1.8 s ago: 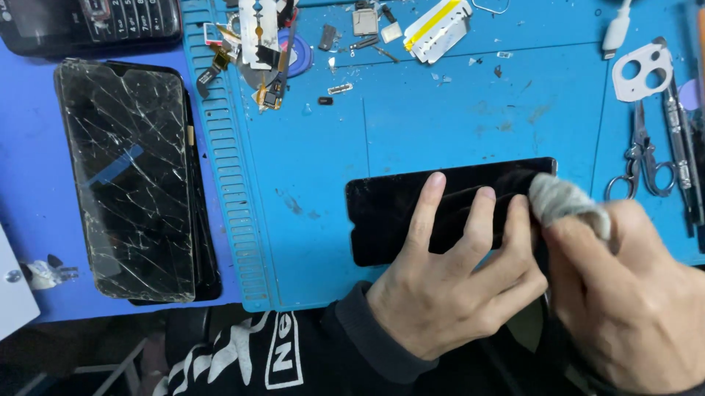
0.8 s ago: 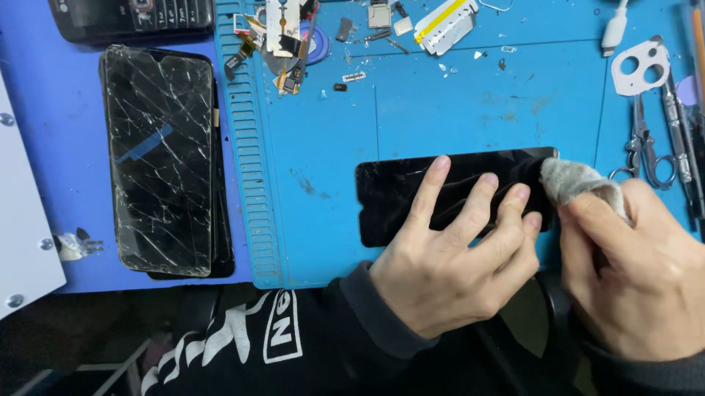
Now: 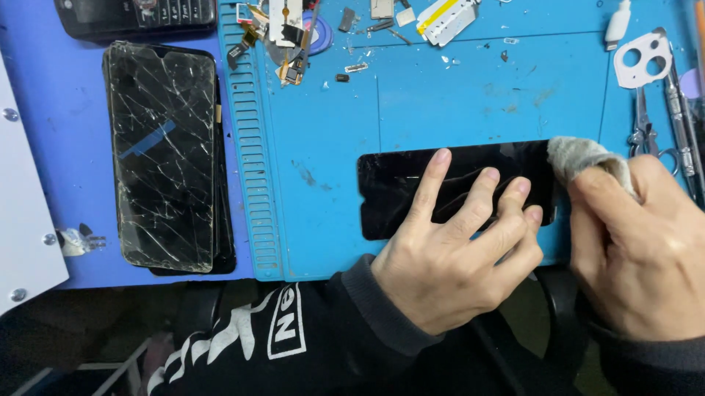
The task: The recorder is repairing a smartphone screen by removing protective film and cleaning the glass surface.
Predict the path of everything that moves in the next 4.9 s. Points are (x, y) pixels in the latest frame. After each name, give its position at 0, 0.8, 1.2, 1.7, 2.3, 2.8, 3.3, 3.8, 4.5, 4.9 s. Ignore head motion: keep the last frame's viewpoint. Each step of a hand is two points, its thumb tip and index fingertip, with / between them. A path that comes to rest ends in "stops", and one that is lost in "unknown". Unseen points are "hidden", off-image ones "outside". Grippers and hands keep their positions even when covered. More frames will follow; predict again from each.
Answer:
grey cleaning cloth: (585, 160) (591, 174) (592, 169) (588, 173) (589, 166) (588, 171) (595, 179) (584, 170) (558, 167) (510, 197)
left hand: (529, 243)/(524, 219) (533, 245)/(519, 232) (533, 243)/(519, 230) (534, 245)/(523, 229) (529, 254)/(533, 225) (533, 249)/(530, 225) (531, 254)/(537, 227) (528, 255)/(531, 225) (503, 264)/(514, 231) (482, 274)/(483, 251)
right hand: (583, 198)/(576, 185) (591, 201)/(579, 178) (592, 201)/(585, 185) (595, 207)/(586, 188) (595, 200)/(584, 180) (594, 211)/(581, 183) (598, 204)/(581, 178) (571, 211)/(556, 180) (555, 207)/(530, 177) (539, 232)/(522, 208)

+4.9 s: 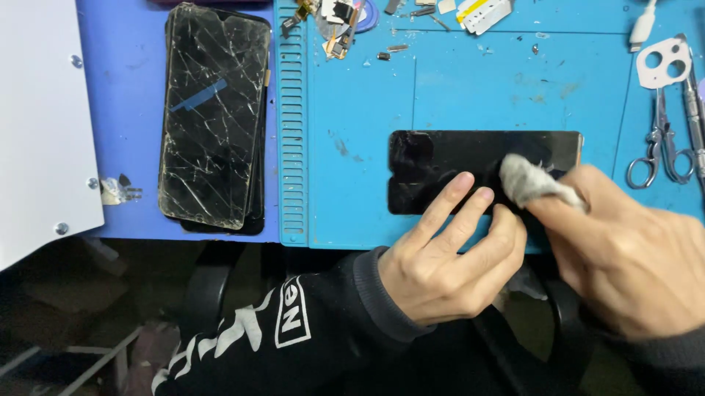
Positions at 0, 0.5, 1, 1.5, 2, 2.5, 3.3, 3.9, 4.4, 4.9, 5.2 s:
grey cleaning cloth: (532, 181) (522, 182) (550, 158) (538, 143) (496, 169) (510, 163) (494, 145) (519, 145) (513, 162) (515, 160) (503, 143)
left hand: (507, 244)/(509, 222) (494, 255)/(510, 225) (488, 249)/(509, 228) (487, 251)/(507, 224) (483, 252)/(500, 230) (482, 258)/(507, 227) (483, 263)/(499, 238) (473, 252)/(495, 231) (477, 262)/(499, 232) stops
right hand: (559, 216)/(544, 191) (550, 210)/(534, 183) (553, 192)/(534, 168) (544, 193)/(523, 170) (539, 207)/(519, 184) (529, 202)/(513, 180) (514, 189)/(489, 164) (531, 188)/(516, 173) (529, 203)/(511, 180) (521, 200)/(505, 170) (513, 185)/(498, 165)

